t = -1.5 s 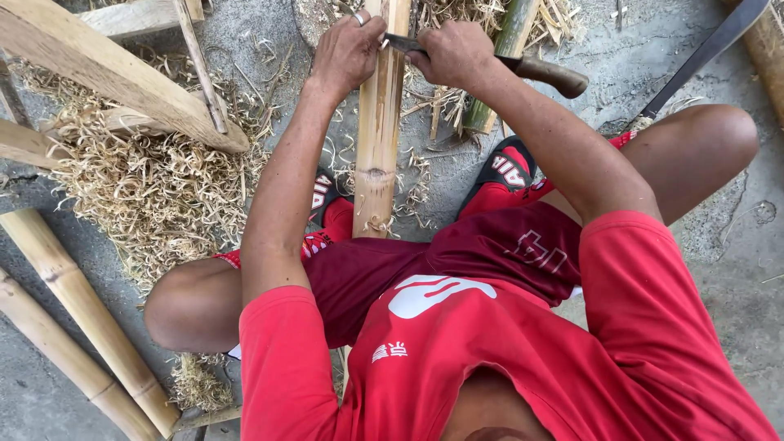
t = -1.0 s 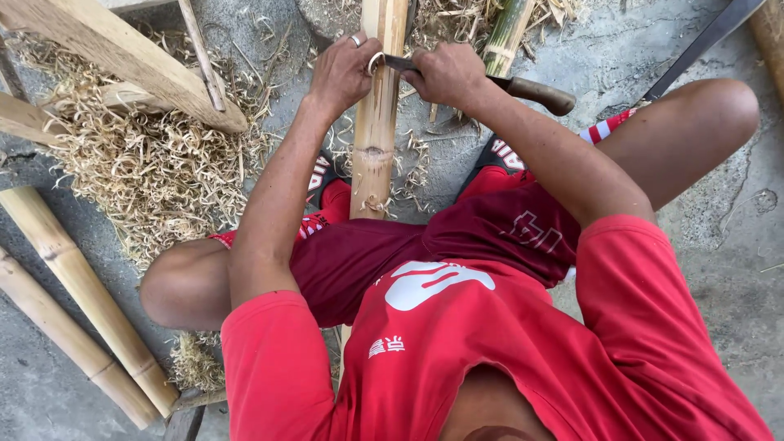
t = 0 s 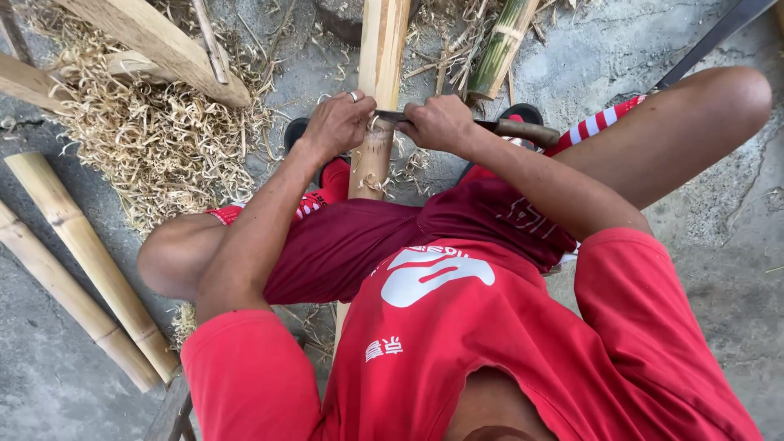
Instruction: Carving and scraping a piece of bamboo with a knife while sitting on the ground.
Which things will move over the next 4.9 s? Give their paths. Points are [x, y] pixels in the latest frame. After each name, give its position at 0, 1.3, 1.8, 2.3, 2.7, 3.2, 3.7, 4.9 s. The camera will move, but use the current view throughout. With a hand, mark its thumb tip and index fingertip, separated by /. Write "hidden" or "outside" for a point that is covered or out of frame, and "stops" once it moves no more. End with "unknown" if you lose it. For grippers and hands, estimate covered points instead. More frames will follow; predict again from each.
knife with wooden handle: [468, 125] [486, 9] outside outside outside outside [476, 76] [497, 41]
left hand: [366, 115]/[365, 113] outside unknown
right hand: [396, 127]/[420, 121] outside/[466, 5] unknown

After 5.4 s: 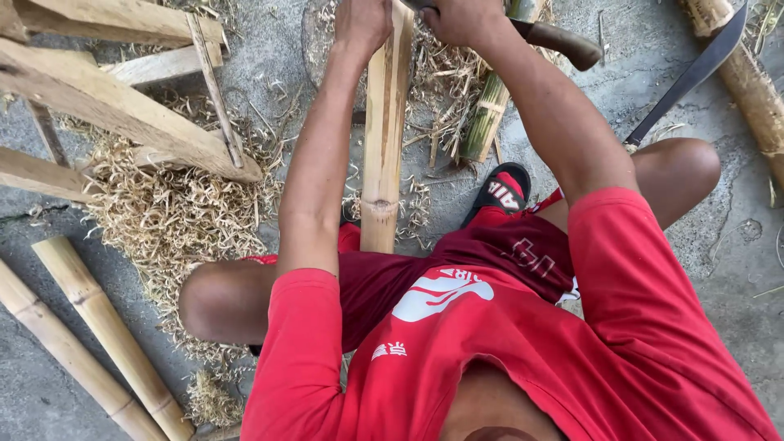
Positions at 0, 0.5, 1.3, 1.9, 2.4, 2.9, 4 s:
knife with wooden handle: [505, 26] [496, 21] [486, 44] [472, 82] [467, 119] [461, 149] [452, 200]
left hand: outside outside [379, 24]/[388, 16] [367, 68]/[368, 70] [367, 110]/[365, 106] [367, 137]/[362, 139] [361, 215]/[360, 208]
right hand: [424, 13]/[435, 4] [420, 13]/[430, 1] [414, 40]/[432, 39] [402, 80]/[420, 76] [399, 116]/[417, 112] [396, 151]/[415, 145] [389, 219]/[407, 212]

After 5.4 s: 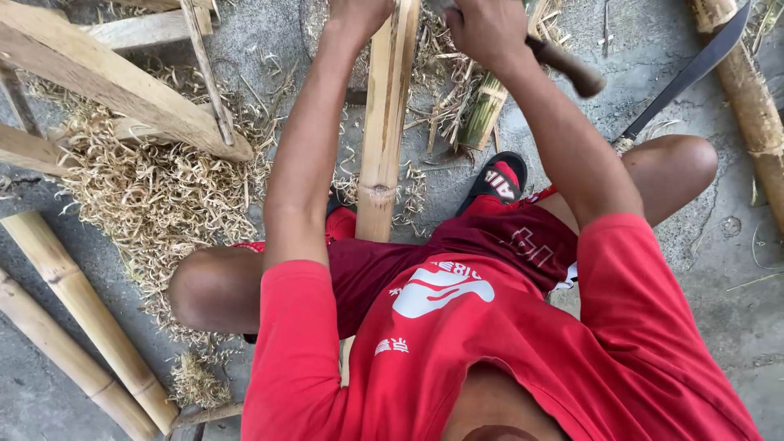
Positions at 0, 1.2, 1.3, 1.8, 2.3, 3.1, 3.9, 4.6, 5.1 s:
knife with wooden handle: hidden [500, 8] [500, 13] [487, 51] [473, 101] [456, 180] [507, 31] outside outside

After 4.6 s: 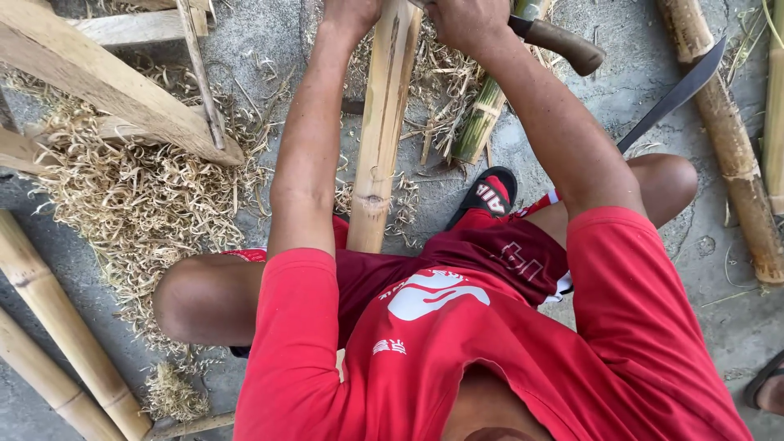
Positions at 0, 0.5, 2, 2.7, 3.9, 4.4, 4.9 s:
knife with wooden handle: [498, 72] [498, 49] [450, 214] [459, 233] [483, 51] [486, 46] [489, 40]
long shaved bamboo pole: [372, 186] [372, 186] [372, 186] [372, 186] [363, 194] [361, 200] [356, 197]

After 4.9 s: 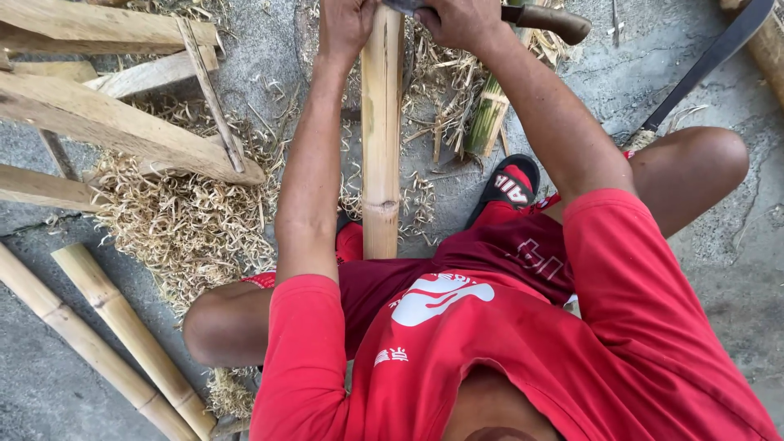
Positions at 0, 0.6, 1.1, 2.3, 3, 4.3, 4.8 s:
knife with wooden handle: [488, 13] [483, 32] [490, 7] [494, 0] [488, 14] [476, 76] [471, 119]
left hand: outside [378, 17]/[378, 25] outside outside outside [366, 66]/[374, 59] [365, 118]/[374, 106]
right hand: [418, 10]/[426, 3] [420, 33]/[426, 35] outside outside [419, 6]/outside [410, 75]/[421, 68] [409, 122]/[421, 113]

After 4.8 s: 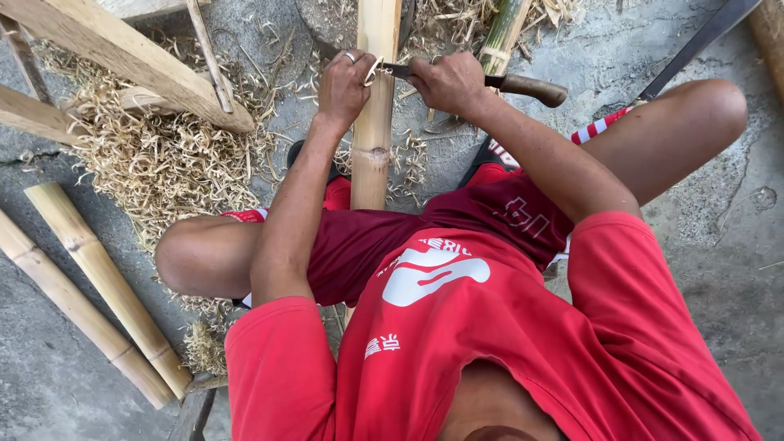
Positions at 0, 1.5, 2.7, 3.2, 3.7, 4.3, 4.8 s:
knife with wooden handle: [474, 80] [451, 170] hidden outside [496, 7] [480, 65] [467, 115]
left hand: [361, 73]/[372, 60] [353, 149]/[359, 145] unknown
right hand: [408, 79]/[421, 70] [410, 198]/[409, 187] unknown

